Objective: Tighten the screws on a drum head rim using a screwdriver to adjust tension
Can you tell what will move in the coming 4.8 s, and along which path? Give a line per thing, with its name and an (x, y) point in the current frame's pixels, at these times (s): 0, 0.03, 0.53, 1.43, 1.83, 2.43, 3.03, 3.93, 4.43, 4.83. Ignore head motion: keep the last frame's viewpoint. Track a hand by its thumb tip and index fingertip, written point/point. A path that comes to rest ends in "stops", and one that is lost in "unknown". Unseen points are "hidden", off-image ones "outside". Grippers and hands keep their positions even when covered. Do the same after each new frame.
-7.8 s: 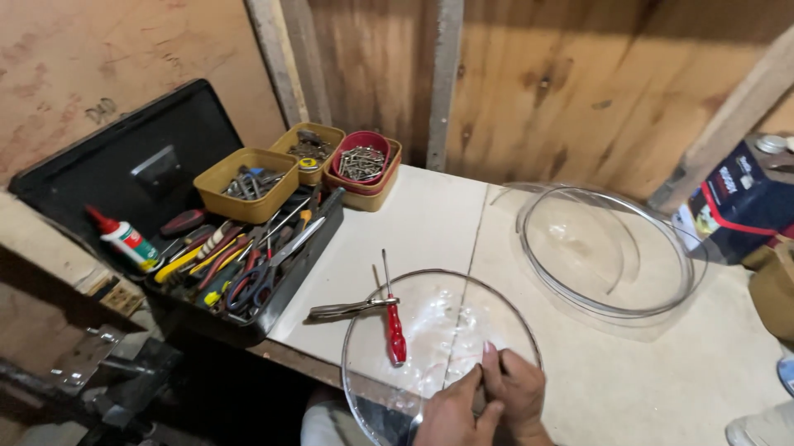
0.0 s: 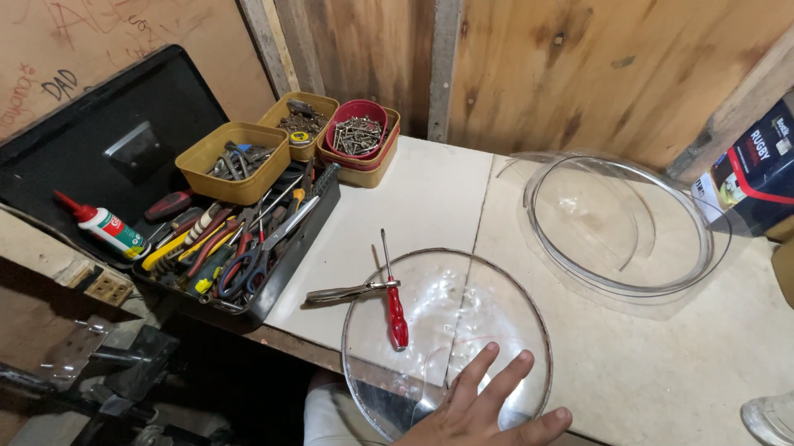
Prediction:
red screwdriver clamped in locking pliers: (395, 301) (395, 301) (395, 301) (395, 301) (396, 297) (396, 257) (417, 288) stops
left hand: outside/(566, 417) outside/(566, 417) outside/(559, 433) (423, 352)/(406, 311) (384, 311)/(402, 266) (405, 261)/(388, 227) (411, 280)/(416, 280) (418, 275)/(414, 276) (412, 279)/(414, 279) (419, 278)/(417, 278)

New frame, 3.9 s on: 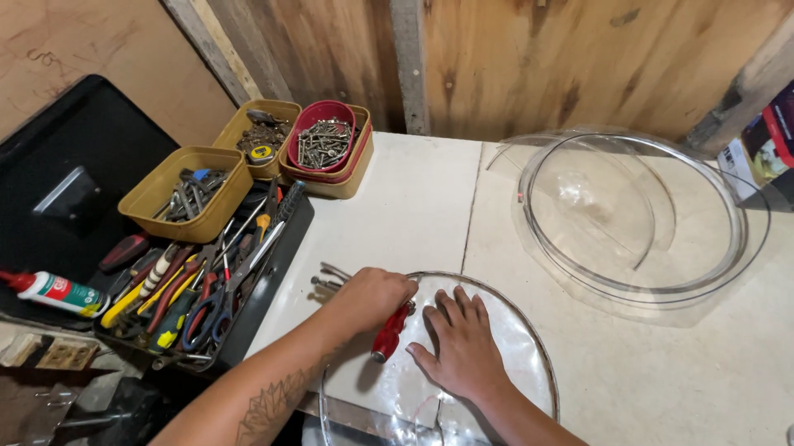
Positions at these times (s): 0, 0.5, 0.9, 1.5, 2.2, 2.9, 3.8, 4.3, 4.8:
left hand: (398, 301)/(393, 303) (392, 304)/(394, 305) (400, 303)/(398, 302) (387, 302)/(396, 303) (398, 302)/(401, 305) (413, 311)/(406, 302) (412, 302)/(411, 302) (418, 299)/(418, 299) (419, 299)/(419, 298)

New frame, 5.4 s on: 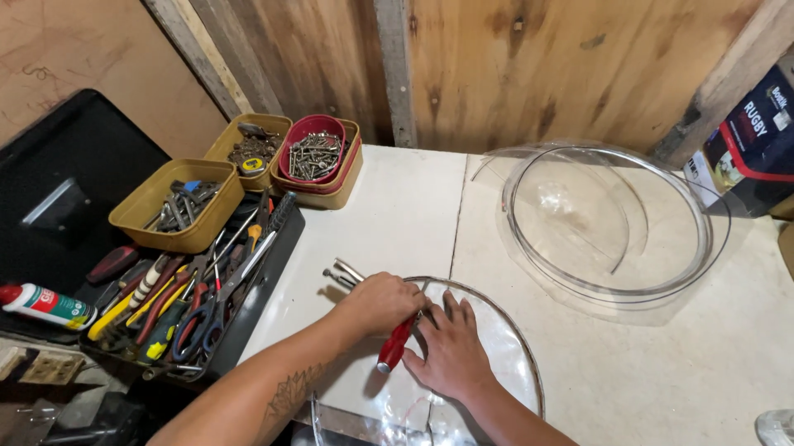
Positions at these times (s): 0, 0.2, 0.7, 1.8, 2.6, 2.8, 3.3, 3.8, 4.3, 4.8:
red screwdriver clamped in locking pliers: (402, 330) (403, 325) (384, 328) (375, 334) (374, 331) (374, 332) (374, 329) (373, 338) (372, 331) (373, 330)
left hand: (413, 310)/(414, 306) (413, 308)/(415, 305) (389, 317)/(385, 312) (377, 315)/(380, 313) stops
right hand: (401, 350)/(419, 322) (401, 350)/(418, 322) (391, 366)/(398, 322) (384, 371)/(388, 328) stops

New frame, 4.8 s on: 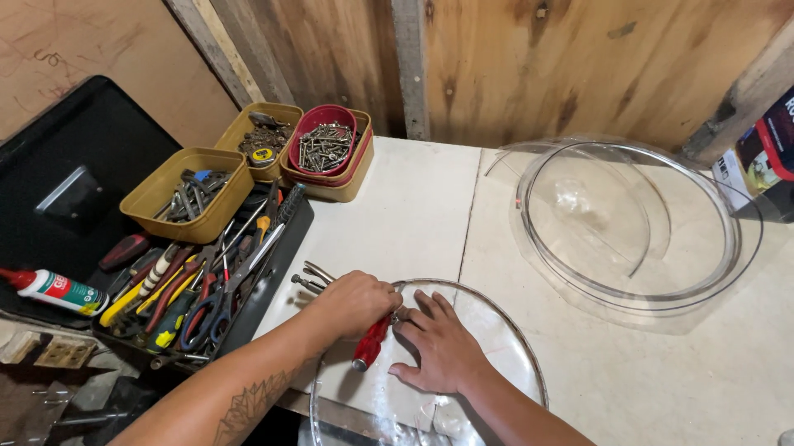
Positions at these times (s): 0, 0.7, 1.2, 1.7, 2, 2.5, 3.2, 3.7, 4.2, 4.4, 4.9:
red screwdriver clamped in locking pliers: (380, 327) (385, 310) (384, 354) (388, 355) (392, 349) (379, 344) (375, 335) (376, 332) stops
left hand: (383, 311)/(385, 310) (385, 313)/(384, 306) (390, 331)/(395, 314) (391, 330)/(394, 320) (389, 339)/(396, 321) (382, 326)/(384, 319) (379, 318)/(381, 316) (380, 313)/(382, 314) stops

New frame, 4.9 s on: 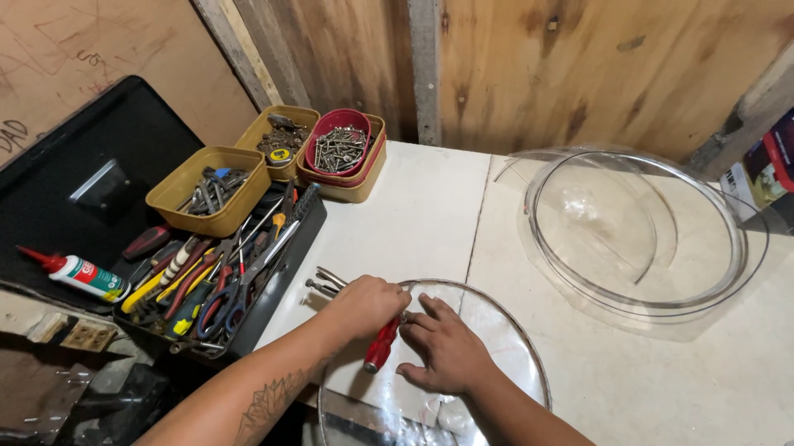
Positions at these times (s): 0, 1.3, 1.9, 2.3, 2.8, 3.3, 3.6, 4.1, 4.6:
red screwdriver clamped in locking pliers: (388, 330) (394, 323) (397, 319) (396, 319) (400, 316) (400, 325) stops
left hand: (393, 308)/(395, 306) (398, 305)/(399, 306) (397, 310)/(400, 305) (399, 309)/(401, 305) (403, 311)/(403, 305) (407, 304)/(409, 301) stops

